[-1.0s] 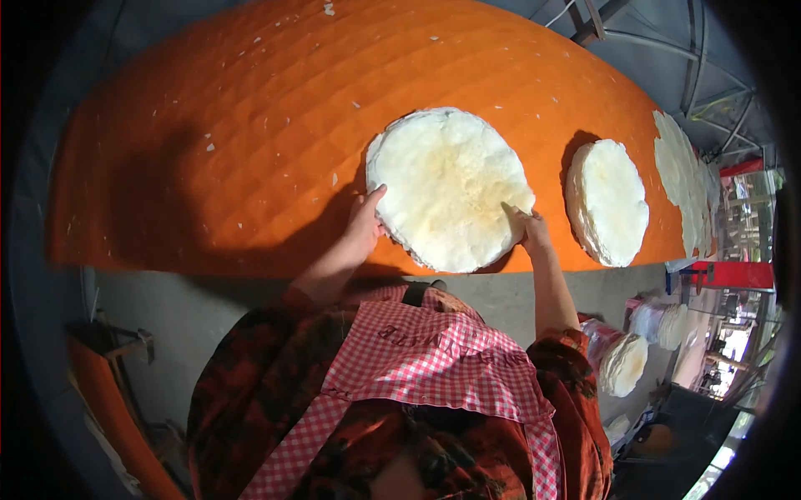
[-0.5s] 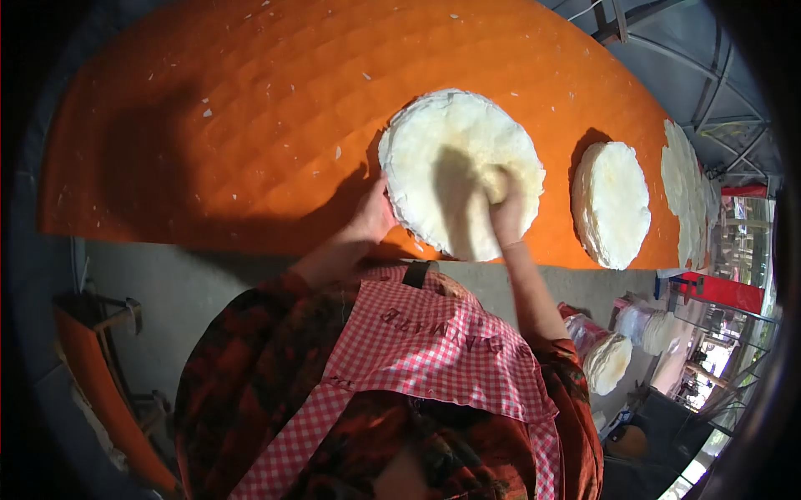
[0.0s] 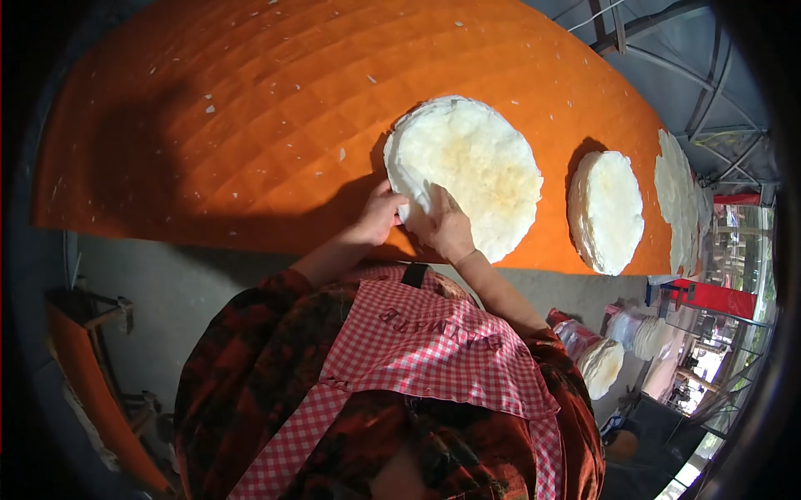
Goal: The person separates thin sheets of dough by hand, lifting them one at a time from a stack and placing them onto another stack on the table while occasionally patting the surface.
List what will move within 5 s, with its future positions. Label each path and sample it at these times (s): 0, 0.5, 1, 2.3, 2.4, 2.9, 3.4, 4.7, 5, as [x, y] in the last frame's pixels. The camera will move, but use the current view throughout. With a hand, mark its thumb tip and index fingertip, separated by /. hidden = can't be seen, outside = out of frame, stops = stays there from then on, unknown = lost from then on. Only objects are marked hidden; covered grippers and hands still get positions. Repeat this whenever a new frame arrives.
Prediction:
stack of round white dough sheets: [463, 177] [461, 178] [464, 179] [474, 175] [474, 175] [483, 180] [673, 206] [614, 222] [627, 232]
left hand: [404, 195]/[408, 180] [404, 195]/[407, 181] [395, 184]/[407, 183] [413, 179]/[417, 179] [425, 187]/[423, 178] [410, 186]/[412, 179] [643, 198]/[639, 175] [612, 180]/[619, 167] [635, 209]/[647, 195]
right hand: [429, 212]/[434, 188] [406, 215]/[422, 191] [413, 211]/[425, 187] [428, 229]/[440, 204] [454, 249]/[460, 240] [532, 208]/[530, 198] [689, 246]/[689, 235] [630, 222]/[635, 214] [637, 225]/[642, 217]

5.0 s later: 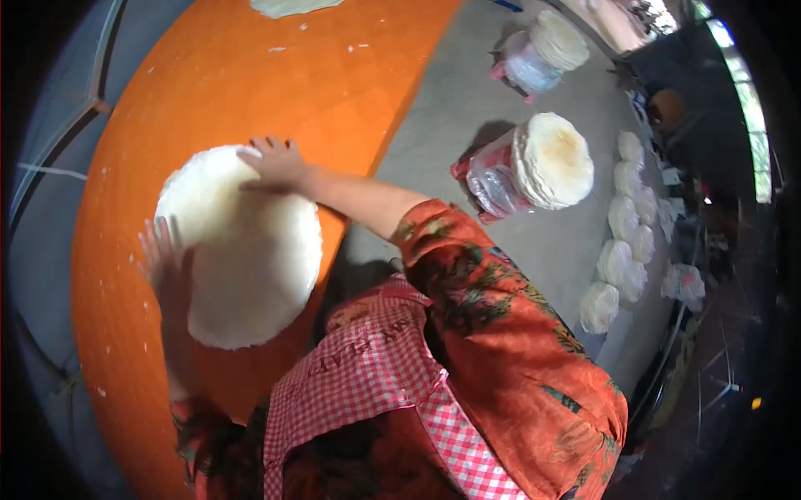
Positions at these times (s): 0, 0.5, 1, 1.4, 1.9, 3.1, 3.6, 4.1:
stack of round white dough sheets: [240, 246] [231, 253] [227, 260] [226, 261] [218, 263] [218, 253] [225, 243] [355, 145]
left hand: [193, 251]/[167, 223] [278, 334]/[245, 325] [239, 343]/[251, 326] [247, 335]/[254, 322] [253, 355]/[266, 324] [232, 339]/[235, 322] [230, 329]/[239, 312] [298, 243]/[267, 217]
right hand: [245, 185]/[244, 149] [261, 178]/[277, 166] [260, 179]/[265, 177] [253, 178]/[257, 181] [227, 170]/[231, 173] [257, 146]/[260, 162] [237, 168]/[238, 172] [418, 132]/[407, 118]

